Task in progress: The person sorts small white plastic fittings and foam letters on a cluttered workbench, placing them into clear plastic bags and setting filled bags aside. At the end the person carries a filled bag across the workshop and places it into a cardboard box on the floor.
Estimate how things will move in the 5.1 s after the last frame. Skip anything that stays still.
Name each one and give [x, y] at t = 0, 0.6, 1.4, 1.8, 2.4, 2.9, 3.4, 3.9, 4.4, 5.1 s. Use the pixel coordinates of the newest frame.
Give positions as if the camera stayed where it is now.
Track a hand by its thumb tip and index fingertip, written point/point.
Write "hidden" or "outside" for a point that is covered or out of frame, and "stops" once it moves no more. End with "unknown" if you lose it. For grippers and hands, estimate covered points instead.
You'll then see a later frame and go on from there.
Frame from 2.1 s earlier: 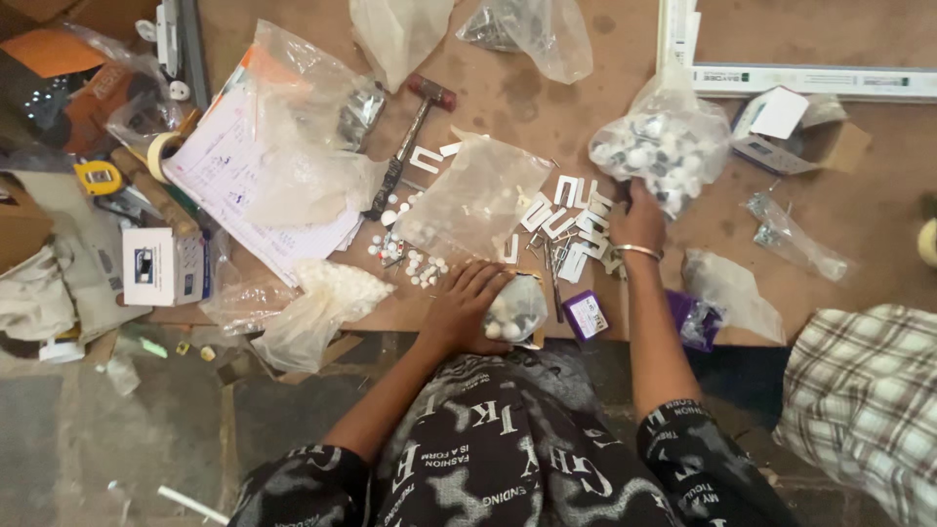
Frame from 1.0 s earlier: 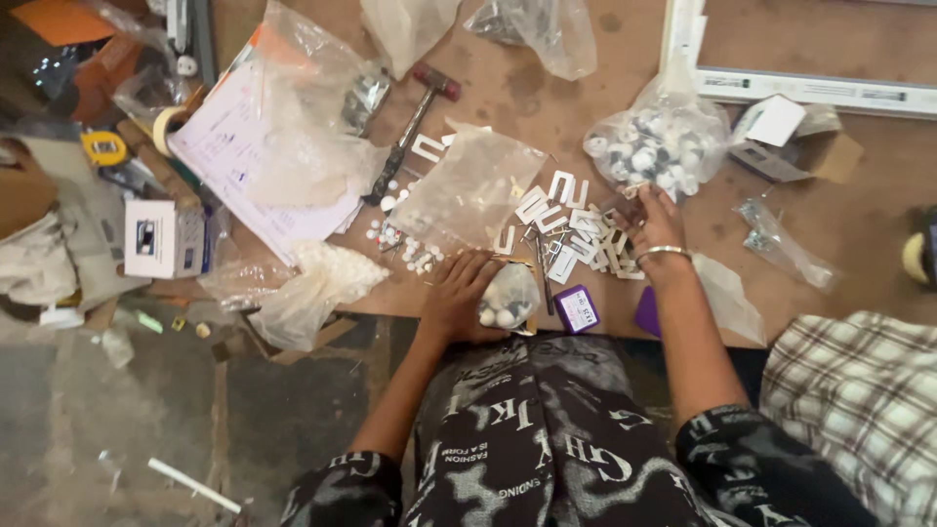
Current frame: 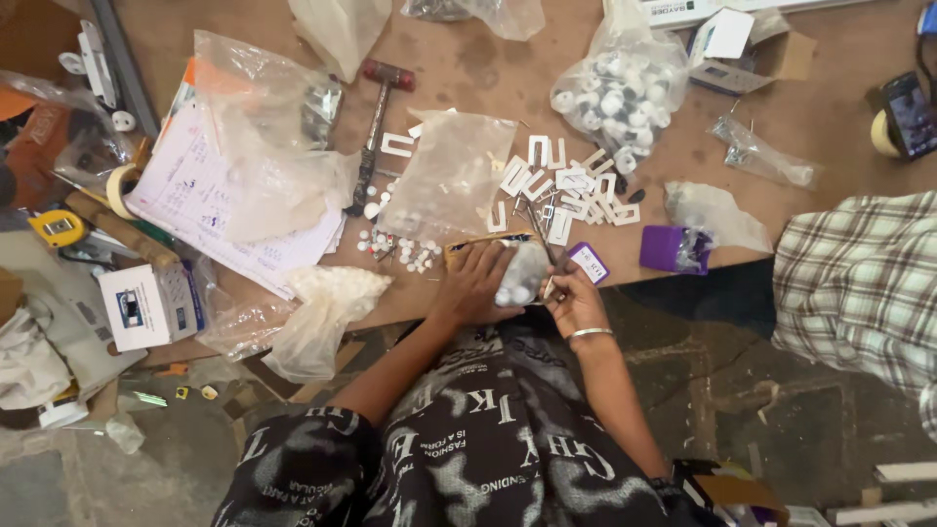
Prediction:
small white plastic fitting: [549, 288] [569, 256] [595, 213] [590, 217] [582, 223] [602, 230] [601, 223] [599, 216] [598, 208] hidden
left hand: [523, 309]/[512, 245] [516, 308]/[506, 250] [519, 307]/[504, 247] [519, 309]/[504, 248] [520, 306]/[507, 248] [523, 307]/[506, 244] [522, 310]/[506, 246] [516, 288]/[507, 250] [524, 320]/[517, 316] [489, 257]/[482, 255]
right hand: [558, 278]/[562, 262] [579, 225]/[578, 238] [587, 218]/[590, 192] [582, 214]/[584, 201] [569, 224]/[582, 218] [597, 227]/[594, 217] [598, 222]/[596, 234] [573, 232]/[580, 242] [588, 213]/[594, 204] [541, 247]/[554, 247]

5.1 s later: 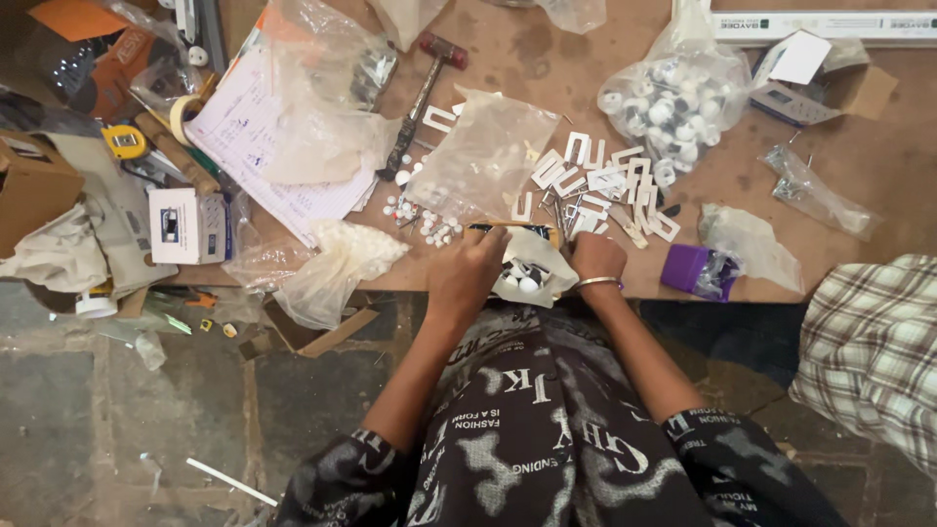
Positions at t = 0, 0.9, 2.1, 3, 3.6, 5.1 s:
small clear bag of white and dark rollers: [530, 271] [518, 273] [528, 262] [523, 266] [505, 266] hidden
clear bag of small cream pieces: [340, 268] [340, 268] [340, 268] [340, 268] [357, 272] [482, 238]
left hand: [504, 241]/[498, 237] [501, 249]/[494, 246] [496, 248]/[489, 243] [466, 282]/[457, 251] [339, 272]/[346, 263] [389, 244]/[437, 210]
right hand: [564, 248]/[577, 251] [532, 272]/[528, 254] [591, 266]/[593, 269] [580, 275]/[598, 247] [530, 308]/[548, 221] [529, 235]/[529, 219]

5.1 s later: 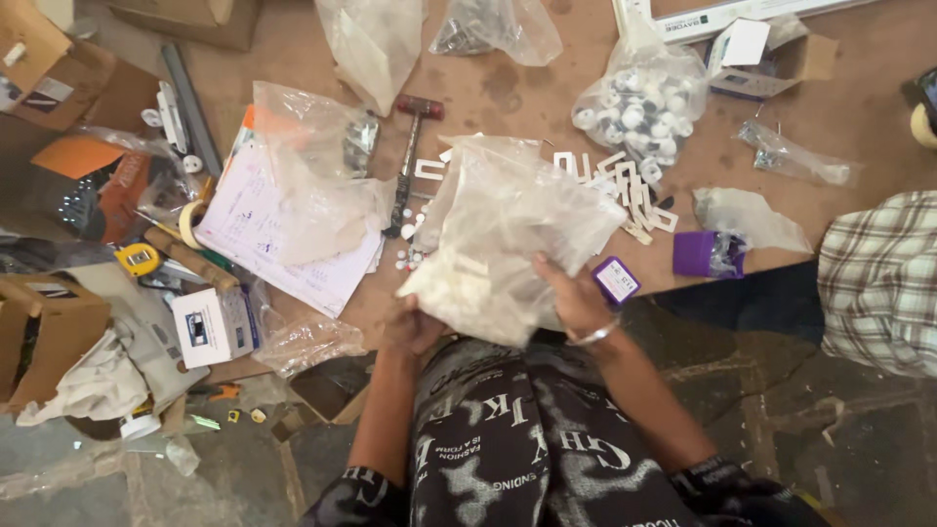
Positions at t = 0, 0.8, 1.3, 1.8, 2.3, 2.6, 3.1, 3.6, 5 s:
small clear bag of white and dark rollers: hidden [553, 300] [553, 300] [553, 300] [537, 290] [550, 290] [581, 204] [617, 221] [554, 188]
clear bag of small cream pieces: [498, 271] [517, 177] [518, 203] [540, 199] [541, 207] [534, 210] [524, 202] [515, 194] [489, 166]
left hand: [413, 298]/[448, 254] [480, 195]/[441, 178] [491, 223]/[445, 219] [518, 230]/[484, 202] [518, 234]/[489, 200] [517, 233]/[481, 195] [541, 225]/[497, 182] [509, 200]/[483, 185] [505, 190]/[499, 167]
right hand: [542, 258]/[536, 242] [581, 202]/[567, 178] [550, 239]/[563, 204] [589, 181]/[599, 169] [548, 307]/[554, 274] [572, 296]/[594, 297] [635, 175]/[621, 146] [651, 186]/[638, 187] [574, 150]/[556, 152]

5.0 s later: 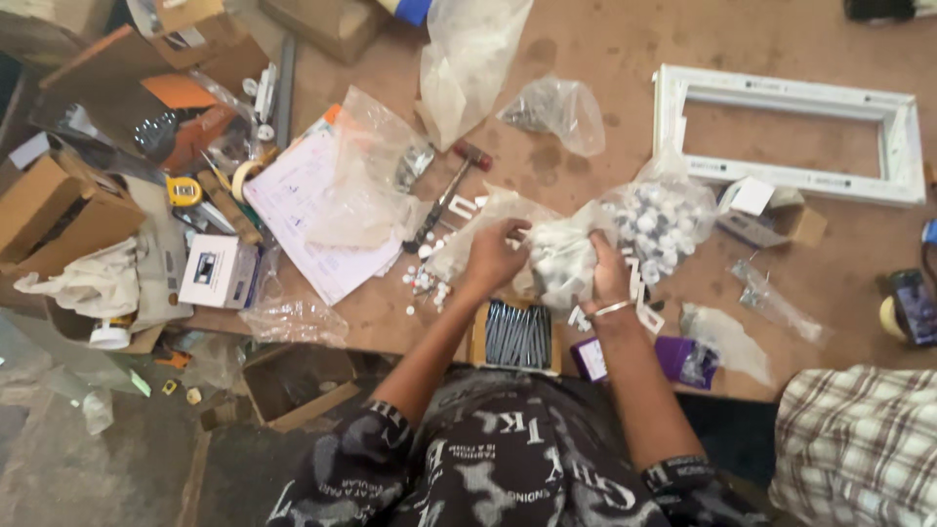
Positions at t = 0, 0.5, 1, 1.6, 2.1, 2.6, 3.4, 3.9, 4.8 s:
small clear bag of white and dark rollers: [565, 258] [562, 249] [566, 246] [563, 256] [542, 257] [537, 244] [520, 267] [506, 273] [378, 306]
clear bag of small cream pieces: [515, 220] [525, 241] hidden hidden hidden hidden [527, 228] [529, 240] [564, 252]
left hand: [522, 245]/[523, 225] [535, 266]/[522, 275] [536, 273]/[532, 275] [538, 275]/[542, 273] [519, 257]/[534, 237] [541, 233]/[549, 216] [491, 276]/[493, 265] [486, 273]/[488, 268] [384, 324]/[377, 307]
right hand: [592, 231]/[575, 228] [597, 210]/[575, 209] [600, 212]/[577, 210] [580, 214]/[574, 217] [545, 236]/[548, 230] [543, 228]/[534, 215] [585, 232]/[584, 229] [547, 274]/[548, 261] [621, 269]/[618, 252]

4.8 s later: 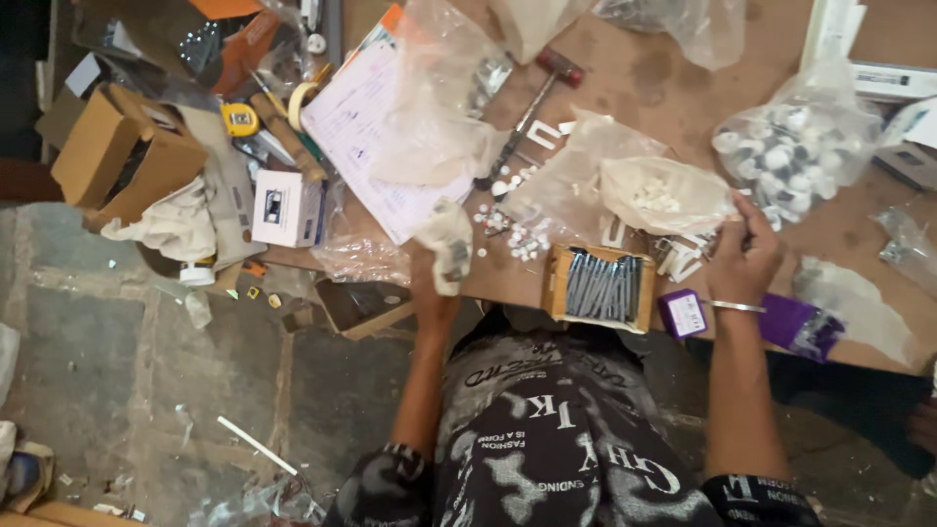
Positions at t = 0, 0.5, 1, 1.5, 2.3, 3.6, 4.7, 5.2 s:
clear bag of small cream pieces: [666, 196] [659, 200] [640, 200] stops
left hand: [453, 265]/[446, 247] [469, 288]/[445, 249] [469, 261]/[441, 220] [465, 253]/[435, 213] [470, 252]/[431, 215] [471, 240]/[438, 200] unknown
right hand: [733, 216]/[732, 194] [716, 239]/[748, 218] [622, 261]/[644, 247] [604, 264]/[624, 243] [604, 268]/[619, 241] [604, 267]/[620, 241] [607, 269]/[622, 242] [622, 273]/[632, 252]

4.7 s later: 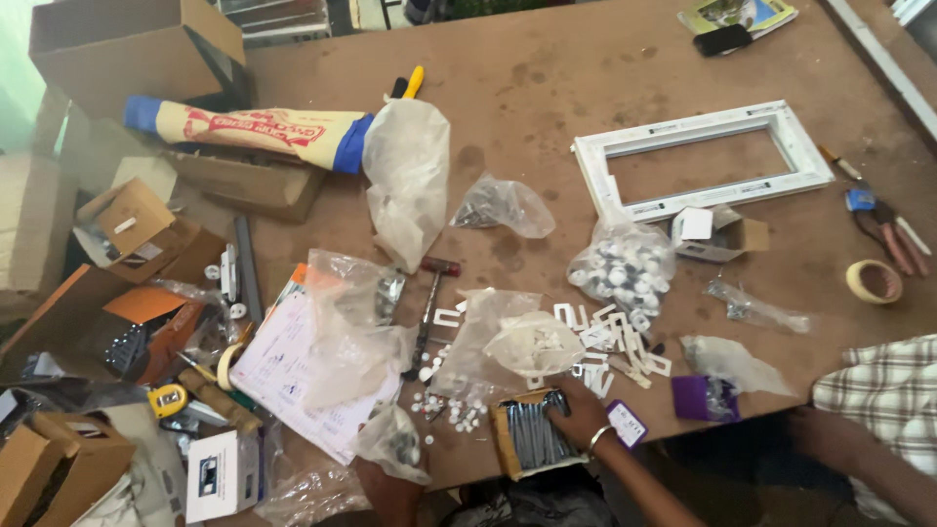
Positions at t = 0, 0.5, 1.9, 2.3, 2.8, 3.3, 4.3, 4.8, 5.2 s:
long thin brown metal file: hidden hidden hidden hidden [595, 164] [533, 266] [599, 223] [569, 222] hidden
right hand: [548, 408]/[549, 380] [562, 408]/[561, 385] [553, 414]/[547, 385] [650, 279]/[643, 277] [621, 216]/[636, 204] [549, 266]/[560, 262] [603, 239]/[593, 241] [570, 217]/[571, 228] [540, 203]/[548, 206]

